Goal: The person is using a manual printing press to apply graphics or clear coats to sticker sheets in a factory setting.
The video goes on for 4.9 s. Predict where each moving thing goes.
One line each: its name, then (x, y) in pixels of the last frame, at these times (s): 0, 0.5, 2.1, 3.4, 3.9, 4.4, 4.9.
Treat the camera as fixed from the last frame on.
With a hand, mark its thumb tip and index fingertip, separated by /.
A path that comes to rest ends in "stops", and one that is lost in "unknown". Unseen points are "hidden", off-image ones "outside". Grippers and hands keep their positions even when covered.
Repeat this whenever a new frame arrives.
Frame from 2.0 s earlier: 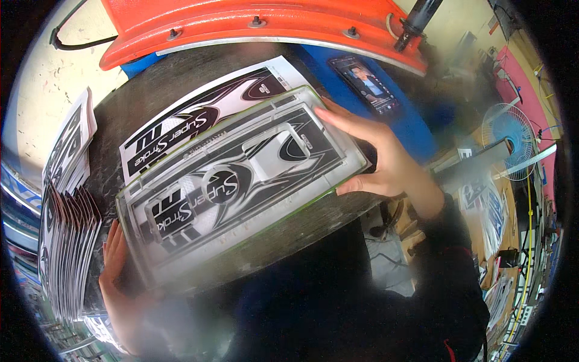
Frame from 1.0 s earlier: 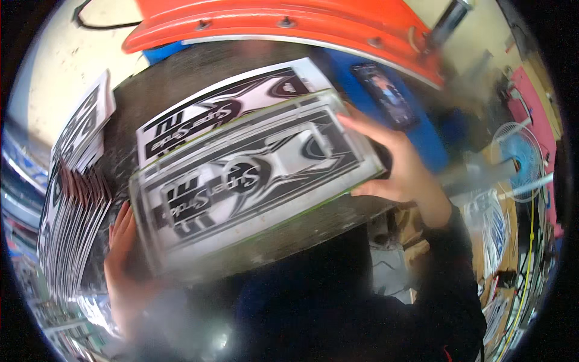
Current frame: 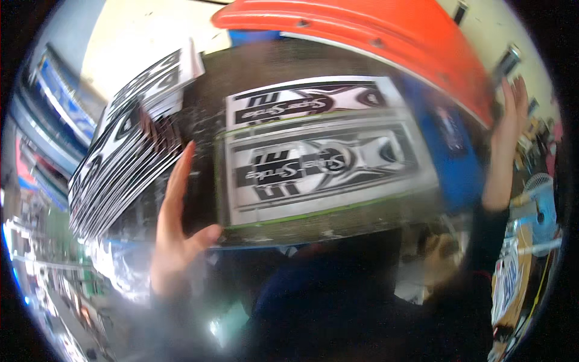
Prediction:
clear cutting die with green edge: (327, 167) (327, 167) hidden (297, 169) (329, 163) (329, 162) (313, 157)
orange press swing head with handles: (380, 27) (367, 16) (337, 127) (371, 71) (377, 24) (375, 19) (353, 1)
left hand: (224, 235)/(190, 150) (195, 232)/(174, 147) (63, 174)/(27, 168) (256, 232)/(213, 161) (256, 235)/(222, 167) (251, 235)/(222, 164) (247, 227)/(198, 147)
right hand: (503, 79)/(508, 73) (500, 46)/(499, 52) (504, 68)/(528, 80) (502, 53)/(521, 51) (516, 64)/(506, 71) (493, 49)/(494, 57) (377, 205)/(384, 156)

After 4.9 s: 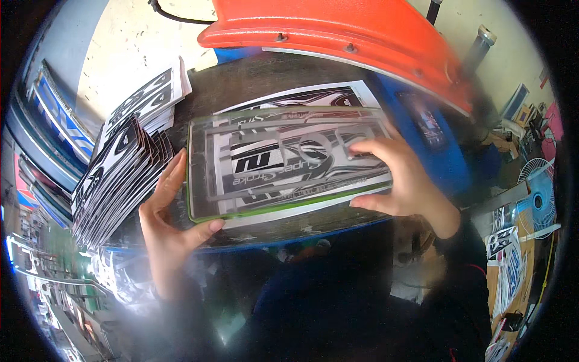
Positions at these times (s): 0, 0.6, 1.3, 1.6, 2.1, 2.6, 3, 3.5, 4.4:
clear cutting die with green edge: (291, 161) (393, 73) (429, 65) (427, 49) (432, 54) (327, 83) (293, 140) (288, 155) (289, 156)
white-bordered printed sheet: (303, 136) (303, 136) (303, 136) (303, 136) (305, 135) (316, 182) (313, 194) stops
SuperStroke cut-out graphic: hidden (307, 168) (133, 110) (106, 165) stops
left hand: (230, 224)/(188, 157) (242, 184)/(234, 162) (79, 178)/(79, 174) (64, 196)/(62, 191) (294, 170)/(284, 127) (263, 218)/(247, 157) (233, 218)/(205, 150) (227, 222)/(208, 158) unknown
right hand: (353, 200)/(357, 154) (427, 153)/(394, 133) (449, 138)/(415, 119) (452, 135)/(419, 117) (456, 127)/(432, 107) (396, 154)/(413, 115) (351, 175)/(361, 133) (342, 189)/(351, 145) (340, 191)/(348, 148)

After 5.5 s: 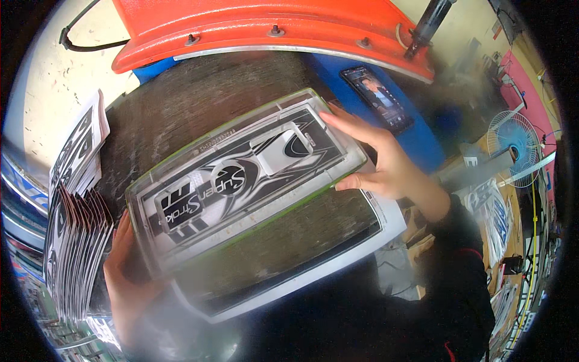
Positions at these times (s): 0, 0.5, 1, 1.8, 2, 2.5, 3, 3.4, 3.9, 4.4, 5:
clear cutting die with green edge: (246, 179) (248, 178) (248, 179) (214, 194) (215, 193) (217, 192) (225, 196) (225, 196) (225, 196) hidden hidden
orange press swing head with handles: (271, 23) (271, 23) (271, 23) (271, 23) (271, 23) (271, 23) (266, 7) outside (234, 21) (249, 136) (207, 158)
left hand: (179, 282)/(137, 218) (176, 281)/(135, 217) (176, 281)/(137, 217) (174, 277)/(137, 215) (175, 278)/(137, 215) (175, 279)/(139, 217) (146, 281)/(117, 220) (138, 284)/(110, 223) (176, 293)/(102, 225) unknown

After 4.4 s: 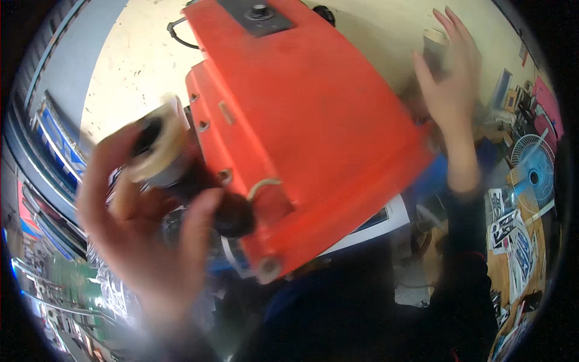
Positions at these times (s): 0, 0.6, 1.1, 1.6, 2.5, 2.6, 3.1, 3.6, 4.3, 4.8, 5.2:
clear cutting die with green edge: hidden hidden hidden hidden (291, 174) (290, 173) (291, 174) (270, 149) (363, 96) (368, 91) (368, 66)
orange press swing head with handles: (303, 131) (273, 148) (272, 148) (320, 134) (310, 60) (308, 55) (283, 56) stops
SuperStroke cut-out graphic: hidden hidden hidden hidden hidden hidden hidden hidden (294, 174) (213, 133) (81, 180)
left hand: (198, 186)/(104, 122) (99, 198)/(71, 189) (105, 205)/(65, 190) (193, 204)/(160, 170) (234, 236)/(207, 191) (233, 235)/(207, 191) (232, 234)/(208, 185) (221, 201)/(181, 149) (283, 205)/(278, 168) (198, 147)/(192, 137) (68, 213)/(62, 202)
right hand: (424, 48)/(433, 19) (398, 63)/(415, 52) (396, 64)/(412, 38) (431, 40)/(445, 22) (430, 35)/(431, 46) (429, 34)/(431, 44) (381, 97)/(391, 75) (328, 188)/(332, 152) (383, 133)/(355, 126) (389, 132)/(361, 125) (394, 127)/(367, 123)

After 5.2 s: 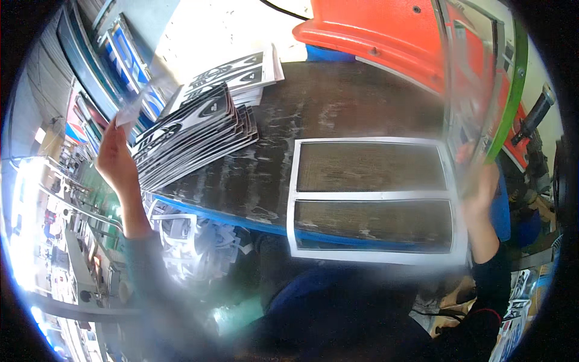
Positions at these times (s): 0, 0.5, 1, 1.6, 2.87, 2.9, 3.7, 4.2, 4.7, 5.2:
clear cutting die with green edge: (479, 91) (478, 84) (502, 83) (497, 93) (507, 113) (508, 114) (504, 141) (459, 96) (381, 149) (370, 169)
white-bordered printed sheet: (373, 195) (373, 195) (373, 195) (90, 117) hidden hidden hidden hidden hidden hidden
SuperStroke cut-out graphic: (145, 98) (144, 77) (185, 115) stops
white-bordered printed sheet: (228, 74) (228, 74) (228, 74) (228, 74) (241, 70) (240, 71) (366, 129) (374, 148) (374, 141) (374, 141)
left hand: (118, 128)/(115, 116) (114, 119)/(115, 110) (256, 195)/(255, 157) unknown
right hand: (490, 166)/(465, 148) (492, 163)/(467, 147) (504, 173)/(480, 149) (500, 198)/(481, 171) (499, 207)/(473, 182) (499, 206)/(473, 181) (505, 199)/(486, 174) (481, 186)/(494, 162) (421, 205)/(444, 167) (410, 215)/(430, 179)

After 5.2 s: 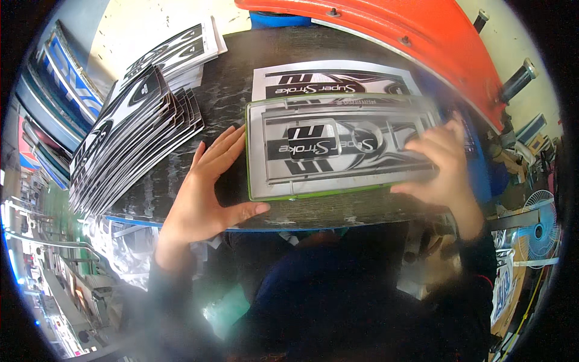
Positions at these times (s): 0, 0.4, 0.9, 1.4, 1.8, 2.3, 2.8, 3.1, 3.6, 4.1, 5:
clear cutting die with green edge: (346, 145) (343, 145) (341, 148) (366, 149) (373, 146) (373, 146) (374, 147) (367, 148) (364, 146) (351, 149) (351, 148)
left hand: (264, 214)/(246, 133) (258, 211)/(248, 135) (255, 213)/(246, 139) (267, 213)/(239, 140) (266, 212)/(235, 138) (264, 211)/(232, 139) (263, 212)/(230, 139) unknown

